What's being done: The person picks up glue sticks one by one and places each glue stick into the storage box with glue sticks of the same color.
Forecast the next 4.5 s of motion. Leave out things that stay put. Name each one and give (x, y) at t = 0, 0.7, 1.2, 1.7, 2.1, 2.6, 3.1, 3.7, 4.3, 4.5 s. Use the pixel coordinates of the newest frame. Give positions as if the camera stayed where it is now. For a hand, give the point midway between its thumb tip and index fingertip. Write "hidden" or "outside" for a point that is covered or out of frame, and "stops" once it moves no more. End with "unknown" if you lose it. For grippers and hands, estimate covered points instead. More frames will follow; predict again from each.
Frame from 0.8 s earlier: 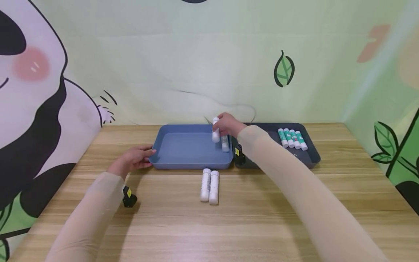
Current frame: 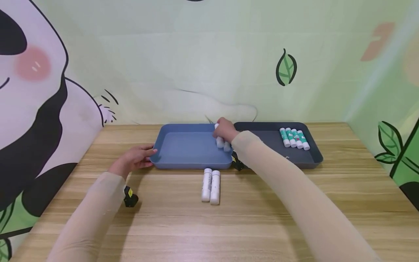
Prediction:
right hand: (215, 130) (214, 131) (213, 129) (219, 116) (225, 134) (219, 167) (215, 175) (212, 176) (214, 178) (216, 178)

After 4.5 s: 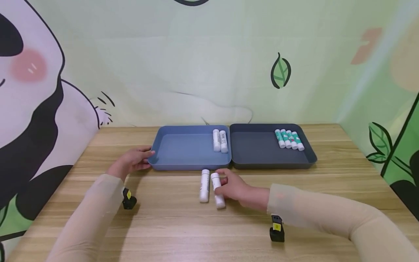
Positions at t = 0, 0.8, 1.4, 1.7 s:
white glue stick: (218, 191) (222, 175) (222, 124) hidden
right hand: (213, 179) (218, 164) (218, 116) unknown

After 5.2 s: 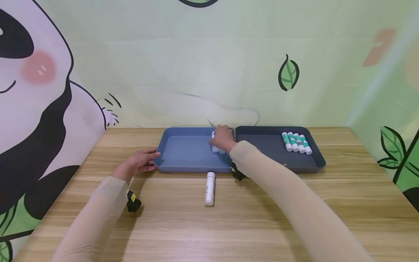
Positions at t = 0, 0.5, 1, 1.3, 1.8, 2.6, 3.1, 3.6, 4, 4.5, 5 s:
white glue stick: (210, 188) (210, 188) (210, 188) (210, 188) (210, 188) (210, 188) (210, 188) (211, 189) (212, 190) (209, 158) hidden
right hand: (211, 138) (209, 138) (214, 122) (218, 120) (221, 147) (214, 177) (209, 176) (208, 178) (208, 179) (206, 148) unknown

